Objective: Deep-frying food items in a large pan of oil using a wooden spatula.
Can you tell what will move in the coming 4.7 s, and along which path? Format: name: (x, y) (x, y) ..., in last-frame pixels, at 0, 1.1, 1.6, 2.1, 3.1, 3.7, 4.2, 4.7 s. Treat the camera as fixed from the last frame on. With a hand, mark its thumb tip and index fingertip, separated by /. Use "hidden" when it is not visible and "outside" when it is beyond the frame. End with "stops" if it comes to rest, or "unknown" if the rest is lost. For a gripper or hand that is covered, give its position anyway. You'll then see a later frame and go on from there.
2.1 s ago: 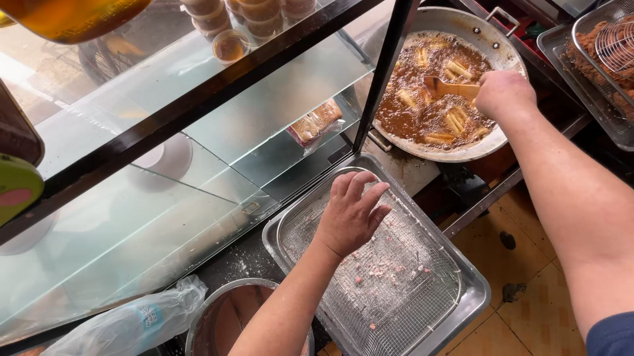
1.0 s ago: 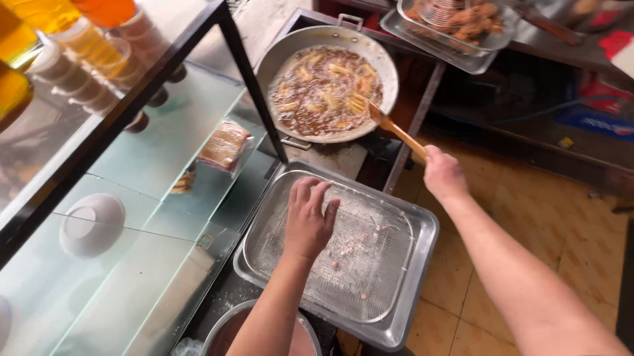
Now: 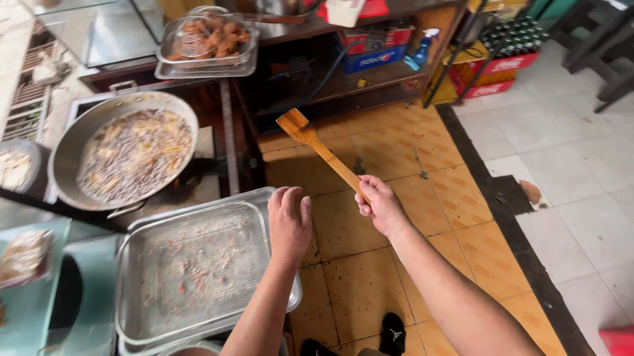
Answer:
wooden spatula: (323, 151) (456, 123) (471, 113) (407, 120) (220, 162) (220, 169) (238, 158) (274, 139)
left hand: (307, 198)/(298, 190) (428, 153)/(416, 162) (440, 142)/(435, 145) (369, 152)/(363, 149) (198, 216)/(177, 208) (218, 209)/(184, 205) (218, 237)/(201, 234) (252, 217)/(243, 214)
right hand: (362, 182)/(356, 181) (490, 163)/(481, 159) (504, 154)/(495, 150) (441, 145)/(435, 143) (251, 164)/(248, 165) (247, 168)/(242, 172) (272, 157)/(266, 165) (309, 139)/(304, 147)

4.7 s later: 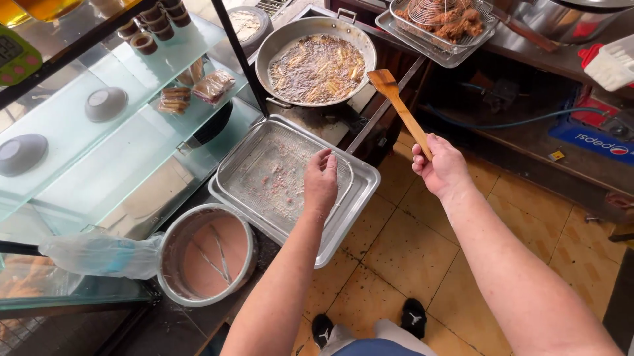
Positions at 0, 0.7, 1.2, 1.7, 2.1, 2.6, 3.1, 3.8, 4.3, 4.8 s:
wooden spatula: (402, 111) (444, 106) (405, 109) (367, 102) (366, 88) (352, 75) (345, 75) (354, 69) (353, 78) (349, 71)
left hand: (334, 156)/(331, 150) (392, 152)/(383, 147) (352, 157)/(359, 166) (307, 146)/(309, 150) (315, 128)/(309, 127) (316, 102)/(310, 103) (312, 102)/(308, 106) (316, 97)/(314, 101) (302, 93)/(300, 97) (305, 99)/(304, 104)
right hand: (432, 133)/(421, 137) (471, 123)/(461, 125) (433, 122)/(426, 126) (394, 115)/(388, 118) (387, 95)/(386, 95) (369, 77)/(369, 76) (362, 76)/(362, 76) (371, 59)/(367, 60) (372, 80)/(368, 80) (367, 72)/(363, 69)

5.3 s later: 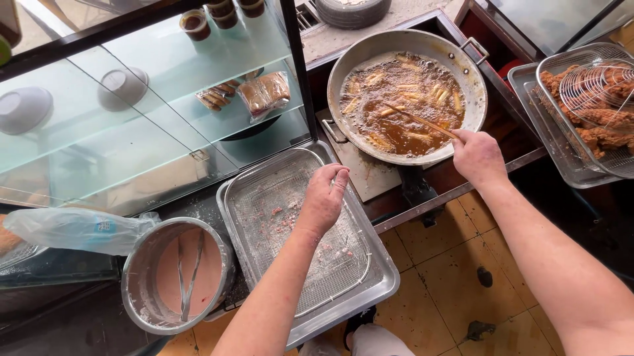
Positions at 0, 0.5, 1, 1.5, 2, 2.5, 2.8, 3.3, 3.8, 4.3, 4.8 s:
wooden spatula: (426, 123) (456, 137) (447, 176) (468, 124) (437, 93) (432, 97) (432, 101) (433, 88) (447, 95) (431, 110) (435, 112)
left hand: (347, 173)/(345, 171) (355, 190)/(335, 166) (378, 207)/(362, 182) (413, 181)/(398, 166) (409, 202)/(390, 190) (411, 208)/(389, 194) (416, 213)/(394, 198) (424, 209)/(404, 194) (406, 181)/(389, 169) (389, 175)/(373, 165) (384, 180)/(370, 171)
right hand: (453, 137)/(453, 131) (485, 165)/(483, 158) (466, 212)/(465, 206) (499, 152)/(494, 143) (477, 105)/(465, 101) (463, 100)/(450, 98) (471, 92)/(457, 93) (471, 86)/(454, 83) (494, 91)/(472, 86) (471, 109)/(452, 105) (462, 112)/(454, 109)

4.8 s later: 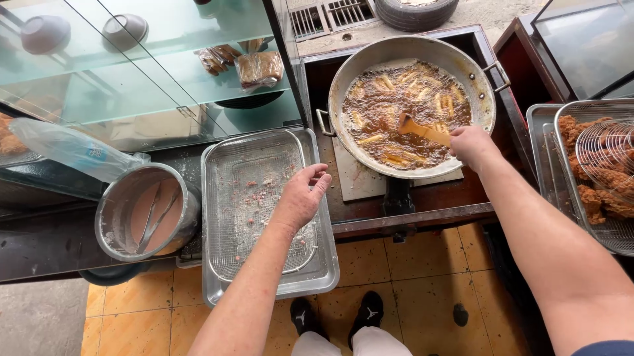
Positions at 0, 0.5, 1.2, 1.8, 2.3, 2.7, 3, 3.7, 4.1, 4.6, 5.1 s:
wooden spatula: (428, 133) (415, 129) (391, 122) (382, 109) (390, 113) (390, 112) (391, 112) (386, 112) (404, 112) (400, 118) (436, 123)
left hand: (329, 178)/(325, 167) (321, 173)/(321, 164) (292, 155)/(297, 147) (296, 151)/(301, 144) (294, 149)/(299, 142) (297, 147)/(302, 140) (298, 149)/(303, 143) (304, 151)/(309, 145) (305, 155)/(310, 148) (308, 158)/(313, 151) (318, 162)/(322, 154)
right hand: (453, 141)/(448, 136) (436, 145)/(435, 142) (408, 135)/(412, 132) (399, 124)/(402, 123) (405, 127)/(407, 126) (407, 131)/(410, 129) (410, 130)/(409, 129) (405, 127)/(407, 128) (419, 131)/(421, 130) (416, 136)/(418, 135) (451, 144)/(452, 141)

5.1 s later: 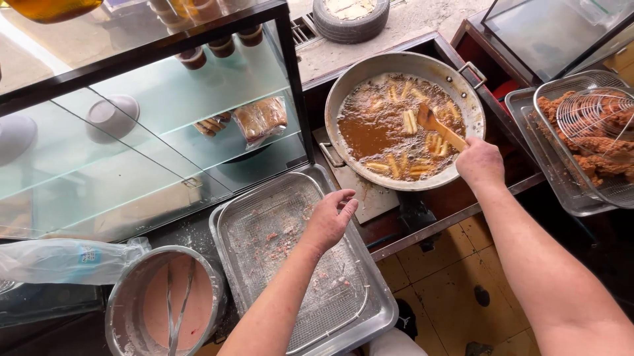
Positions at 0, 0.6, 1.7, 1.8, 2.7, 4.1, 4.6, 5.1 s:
wooden spatula: (444, 132) (479, 146) (480, 162) (487, 170) (503, 132) (471, 129) (458, 128) (458, 135)
left hand: (356, 203)/(352, 192) (415, 193)/(405, 185) (464, 278)/(440, 257) (473, 287)/(445, 264) (537, 228)/(506, 217) (526, 236)/(494, 231) (496, 232)/(467, 226) (476, 228)/(450, 220)
right hand: (467, 148)/(464, 144) (512, 150)/(502, 147) (521, 176)/(511, 171) (527, 188)/(517, 178) (537, 139)/(525, 135) (508, 127)/(490, 125) (489, 129)/(476, 125) (487, 133)/(477, 131)

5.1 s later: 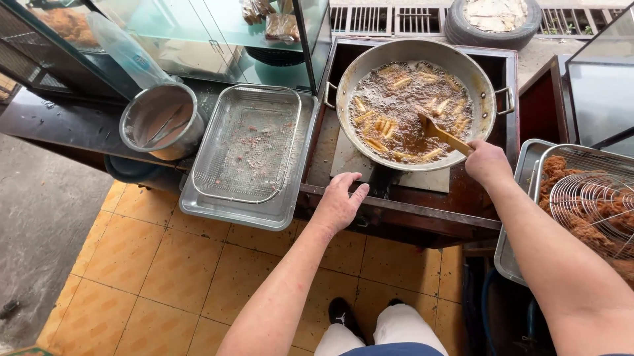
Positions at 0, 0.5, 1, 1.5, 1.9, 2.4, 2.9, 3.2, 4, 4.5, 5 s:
wooden spatula: (446, 136) (443, 141) (436, 135) (431, 134) (433, 134) (424, 133) (431, 135) (434, 120) (415, 110) (405, 97) (404, 93)
left hand: (366, 187)/(358, 175) (381, 175)/(371, 166) (392, 165)/(382, 160) (386, 160)/(377, 157) (379, 163)/(371, 159) (379, 167)/(370, 162) (373, 166)/(364, 162) (376, 163)/(367, 160) (371, 155)/(362, 153) (361, 155)/(353, 153) (351, 157)/(344, 154)
right hand: (472, 149)/(468, 144) (463, 148)/(459, 141) (460, 135)/(453, 134) (462, 134)/(453, 133) (467, 140)/(460, 135) (452, 139)/(448, 135) (455, 138)/(448, 135) (463, 128)/(458, 126) (438, 109)/(432, 113) (431, 101)/(425, 105) (430, 96)/(424, 99)

